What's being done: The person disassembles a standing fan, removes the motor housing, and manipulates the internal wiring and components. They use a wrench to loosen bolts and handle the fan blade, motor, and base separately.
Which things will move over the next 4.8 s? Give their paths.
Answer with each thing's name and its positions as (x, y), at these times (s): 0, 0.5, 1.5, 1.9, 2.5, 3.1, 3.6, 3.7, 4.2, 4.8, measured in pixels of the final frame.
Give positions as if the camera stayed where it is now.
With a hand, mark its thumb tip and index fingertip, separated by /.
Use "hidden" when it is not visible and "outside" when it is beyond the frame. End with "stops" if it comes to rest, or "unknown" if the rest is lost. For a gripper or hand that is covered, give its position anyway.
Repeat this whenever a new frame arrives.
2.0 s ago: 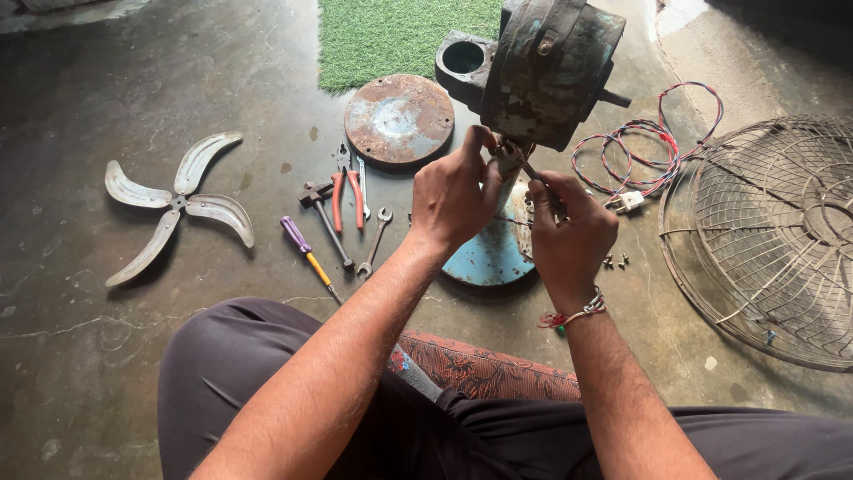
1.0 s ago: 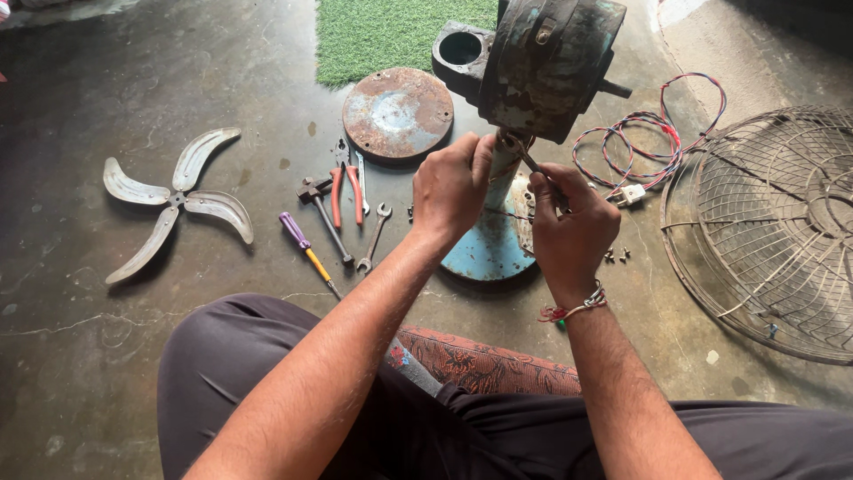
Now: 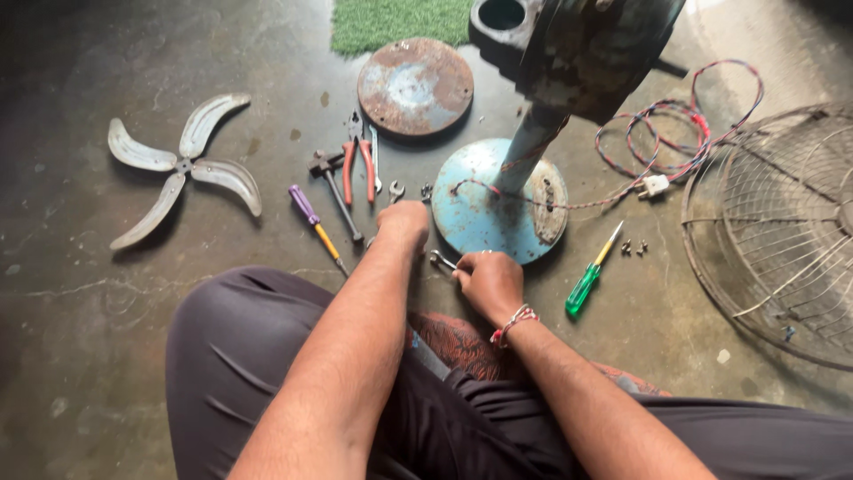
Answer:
rusty blue fan motor housing: (586, 51) (586, 51) (603, 14) (604, 11) (588, 16) (606, 3) (599, 19) (593, 21) (597, 18) (593, 5)
left hand: (418, 247)/(415, 227) (475, 101)/(466, 102) (552, 32)/outside (554, 40)/outside (520, 20)/outside (639, 115)/outside (590, 97)/outside (594, 93)/outside (594, 99)/outside (582, 93)/outside
right hand: (456, 271)/(459, 267) (518, 165)/(553, 151) (549, 116)/(564, 91) (561, 122)/(572, 96) (561, 130)/(574, 102) (614, 97)/(526, 66) (540, 76)/(544, 37) (527, 85)/(539, 53) (544, 79)/(536, 46) (532, 86)/(527, 53)

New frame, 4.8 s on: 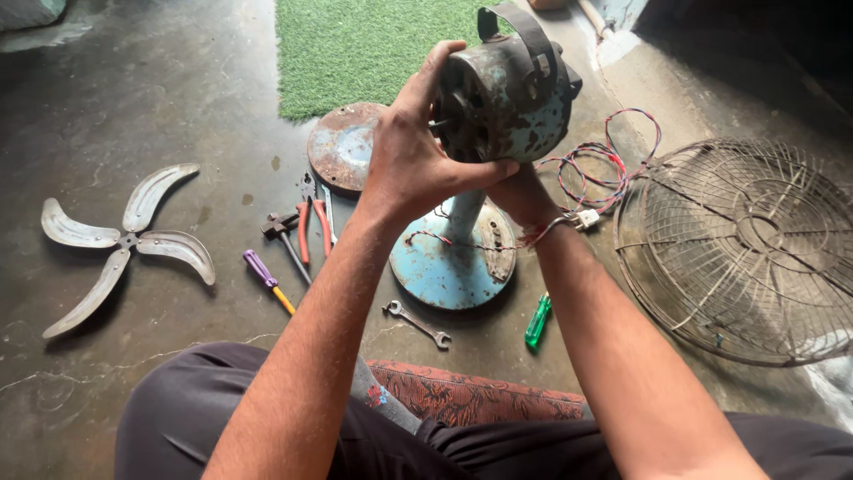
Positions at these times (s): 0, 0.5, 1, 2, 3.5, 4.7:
right hand: (464, 157)/(456, 129) (460, 156)/(457, 127) (462, 147)/(472, 129) (462, 145)/(458, 113) (465, 147)/(495, 130) (468, 146)/(478, 124)

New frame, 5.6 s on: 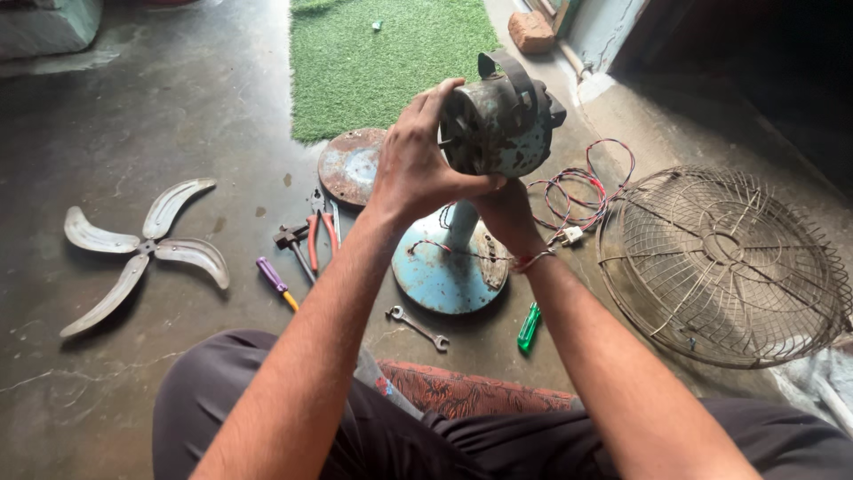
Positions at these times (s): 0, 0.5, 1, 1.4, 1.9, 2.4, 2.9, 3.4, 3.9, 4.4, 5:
rusty blue fan motor housing: (496, 123) (513, 127) (519, 134) (513, 134) (513, 131) (509, 128) (511, 132) (513, 129) (513, 129) (513, 133) (509, 121)
left hand: (494, 179)/(459, 73) (496, 180)/(486, 75) (490, 191)/(492, 85) (491, 188)/(488, 83) (487, 187)/(483, 79) (486, 185)/(487, 82) (487, 186)/(488, 84) (490, 185)/(491, 80) (489, 185)/(490, 81) (490, 182)/(485, 80) (501, 157)/(485, 71)
right hand: (465, 181)/(468, 158) (472, 190)/(470, 180) (473, 188)/(491, 179) (483, 184)/(490, 172) (477, 184)/(484, 169) (474, 183)/(494, 172) (476, 189)/(488, 179) (487, 190)/(486, 174) (480, 188)/(482, 176) (471, 186)/(499, 174) (465, 174)/(472, 167)

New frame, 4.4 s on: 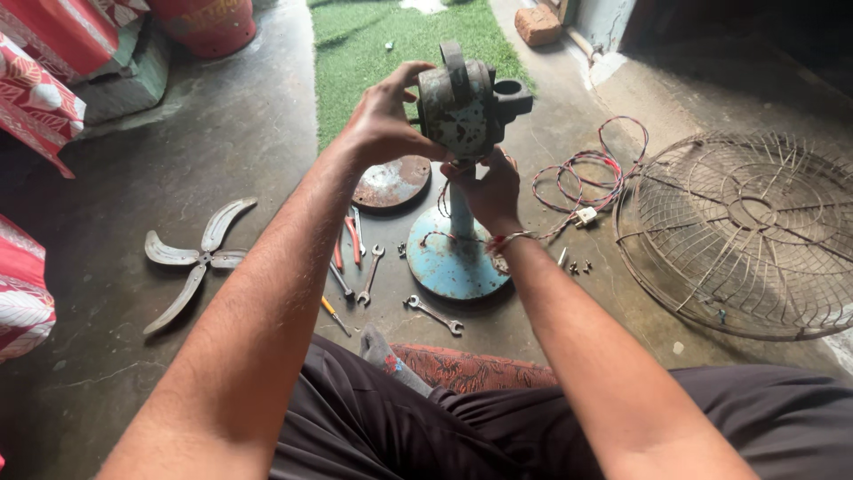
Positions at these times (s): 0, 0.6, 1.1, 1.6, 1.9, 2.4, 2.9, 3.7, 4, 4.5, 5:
rusty blue fan motor housing: (462, 109) (457, 100) (432, 72) (422, 66) (423, 65) (429, 69) (428, 71) (425, 69) (427, 66) (426, 72) (426, 82)
left hand: (446, 158)/(430, 66) (457, 135)/(426, 57) (424, 125)/(397, 33) (415, 120)/(395, 33) (417, 121)/(395, 28) (417, 124)/(399, 37) (417, 125)/(405, 30) (418, 120)/(403, 26) (415, 120)/(401, 28) (418, 123)/(400, 30) (426, 129)/(402, 42)
right hand: (441, 168)/(469, 153) (438, 159)/(448, 152) (430, 139)/(430, 129) (415, 138)/(433, 129) (418, 135)/(426, 130) (419, 142)/(418, 140) (407, 140)/(421, 131) (405, 138)/(405, 125) (406, 132)/(418, 126) (403, 133)/(419, 124) (402, 146)/(410, 129)

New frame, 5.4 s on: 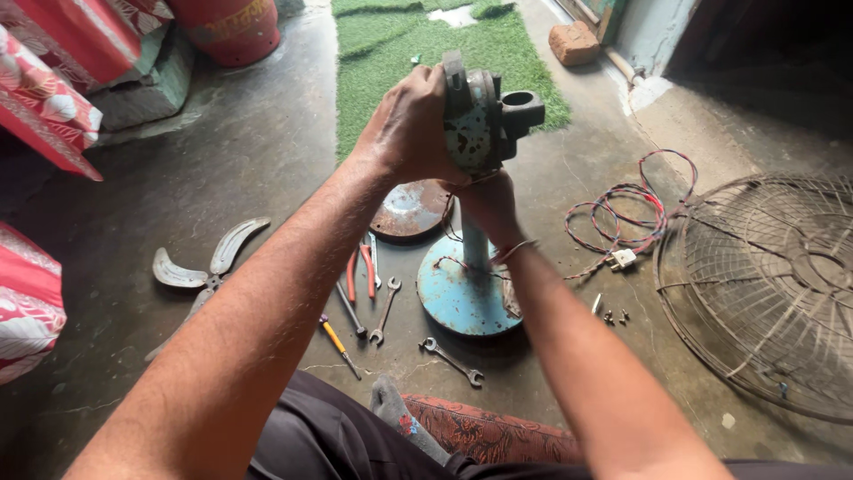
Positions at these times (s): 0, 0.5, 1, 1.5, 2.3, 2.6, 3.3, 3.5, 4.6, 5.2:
rusty blue fan motor housing: (473, 120) (473, 128) (476, 131) (456, 144) (338, 184) (312, 205) (347, 232) (362, 241) (415, 280) (424, 299)
left hand: (468, 172)/(446, 81) (463, 182)/(445, 81) (473, 190)/(457, 96) (466, 193)/(435, 134) (391, 219)/(341, 172) (371, 233)/(323, 198) (388, 253)/(361, 238) (394, 260)/(360, 248) (437, 293)/(407, 280) (448, 316)/(410, 311)
right hand: (444, 180)/(454, 169) (456, 177)/(465, 175) (463, 180)/(470, 177) (483, 214)/(477, 170) (372, 177)/(402, 160) (334, 180)/(373, 185) (376, 223)/(403, 210) (437, 221)/(484, 223) (455, 291)/(468, 306) (446, 295)/(470, 310)

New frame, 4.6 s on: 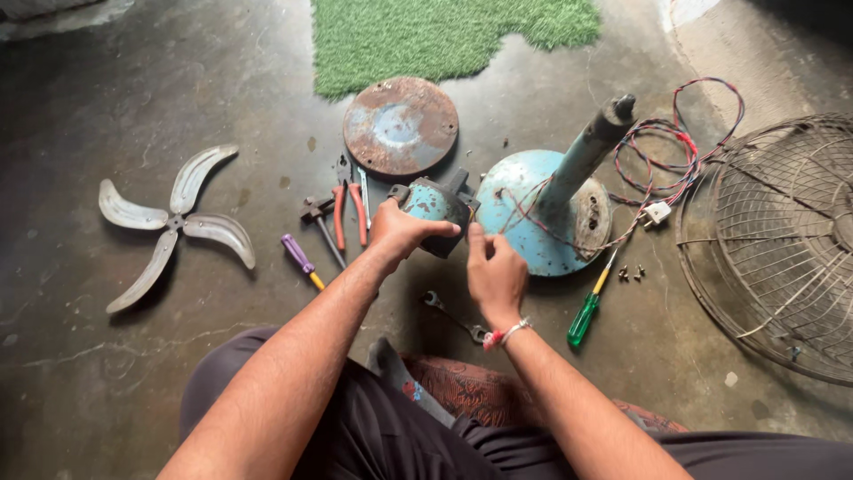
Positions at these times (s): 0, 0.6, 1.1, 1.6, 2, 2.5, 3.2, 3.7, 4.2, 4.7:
rusty blue fan motor housing: (435, 213) (442, 234) stops
small dark metal pivot joint: (621, 108) (621, 108) (621, 108) (621, 108) (621, 108) (621, 108) (621, 108) (621, 108) (610, 80) (638, 17)
left hand: (454, 227)/(416, 209) (461, 250)/(417, 242) (468, 254)/(421, 240) (430, 274)/(406, 260) (398, 240)/(400, 231) (406, 243)/(411, 248) (411, 194)/(418, 183) (561, 147)/(546, 108) (600, 117)/(582, 98) (588, 137)/(571, 109)
right hand: (475, 225)/(485, 241) (461, 228)/(485, 244) (455, 225)/(478, 210) (424, 191)/(437, 184) (433, 215)/(440, 202) (437, 208)/(439, 206) (450, 162)/(453, 154) (569, 93)/(641, 81) (585, 103)/(604, 72) (609, 45)/(632, 9)

